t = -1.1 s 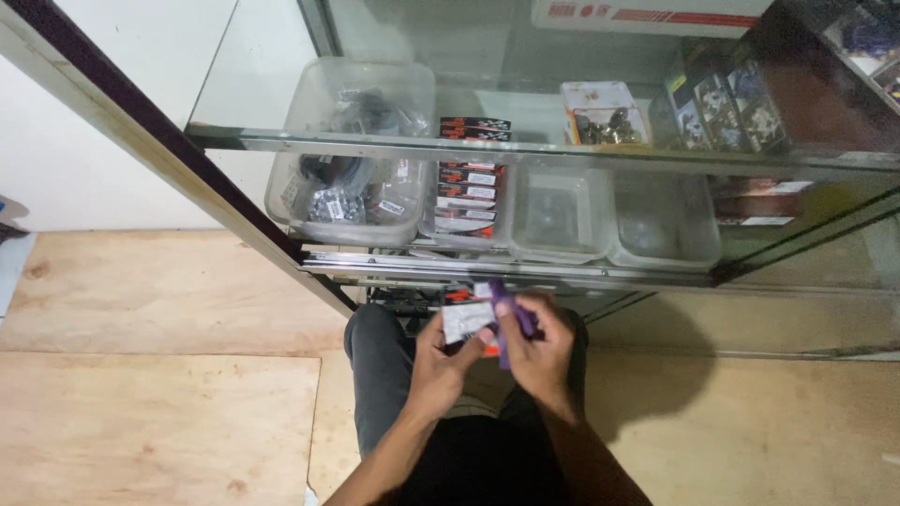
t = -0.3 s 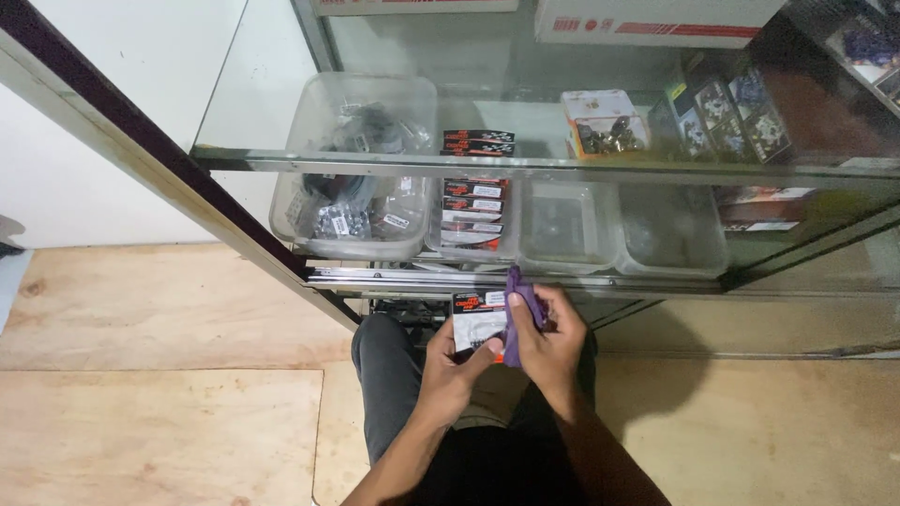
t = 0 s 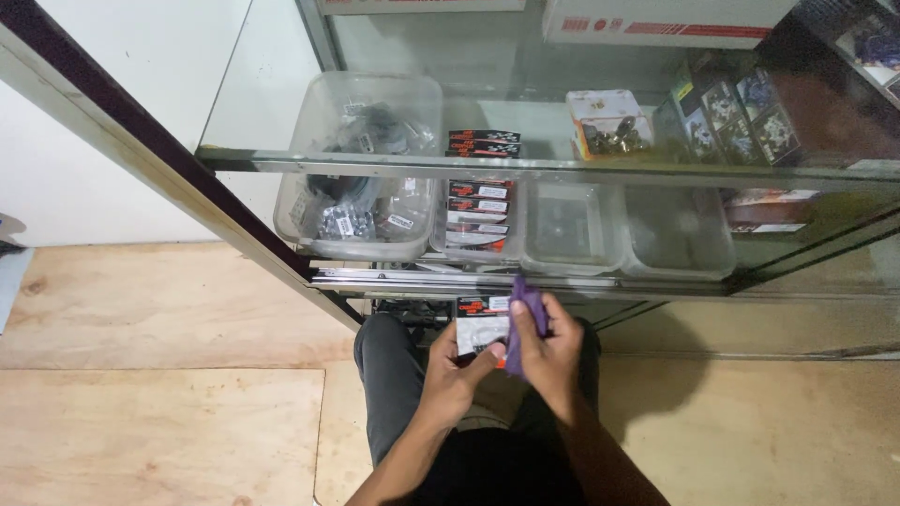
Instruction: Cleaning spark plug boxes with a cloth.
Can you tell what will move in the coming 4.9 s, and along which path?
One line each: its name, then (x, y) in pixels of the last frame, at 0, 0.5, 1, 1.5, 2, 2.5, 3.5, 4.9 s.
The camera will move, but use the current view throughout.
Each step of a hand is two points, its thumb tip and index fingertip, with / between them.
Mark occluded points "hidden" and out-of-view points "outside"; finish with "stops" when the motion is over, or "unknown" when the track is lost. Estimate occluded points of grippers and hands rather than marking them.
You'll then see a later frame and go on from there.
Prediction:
purple cloth: (525, 319) (526, 325) (531, 327) (528, 323) (500, 312) (504, 314) (504, 305) (521, 326)
left hand: (500, 352)/(498, 321) (498, 350)/(494, 321) (488, 352)/(484, 321) (482, 333)/(475, 313) (480, 330)/(469, 308) (482, 329)/(474, 307) (486, 335)/(479, 309) (493, 356)/(495, 327)
right hand: (516, 310)/(514, 311) (520, 309)/(512, 314) (524, 317)/(518, 315) (515, 319)/(528, 298) (503, 335)/(494, 327) (510, 330)/(501, 322) (516, 316)/(501, 317) (506, 327)/(504, 324)

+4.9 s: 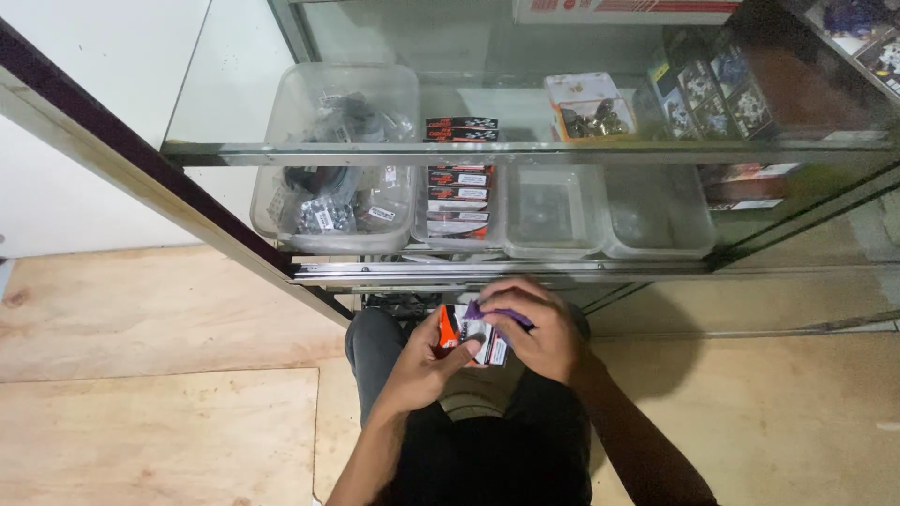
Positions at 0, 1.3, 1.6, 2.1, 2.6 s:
orange, white and black spark plug package: (472, 335) (468, 328) (467, 337) (441, 313) (461, 331)
purple cloth: (499, 313) (503, 318) (502, 326) (488, 334) (503, 324)
left hand: (475, 345)/(476, 316) (471, 325)/(464, 301) (477, 341)/(469, 310) (453, 319)/(444, 314) (473, 337)/(470, 327)
right hand: (485, 315)/(482, 312) (486, 311)/(482, 305) (481, 322)/(478, 314) (472, 327)/(466, 319) (485, 313)/(488, 294)

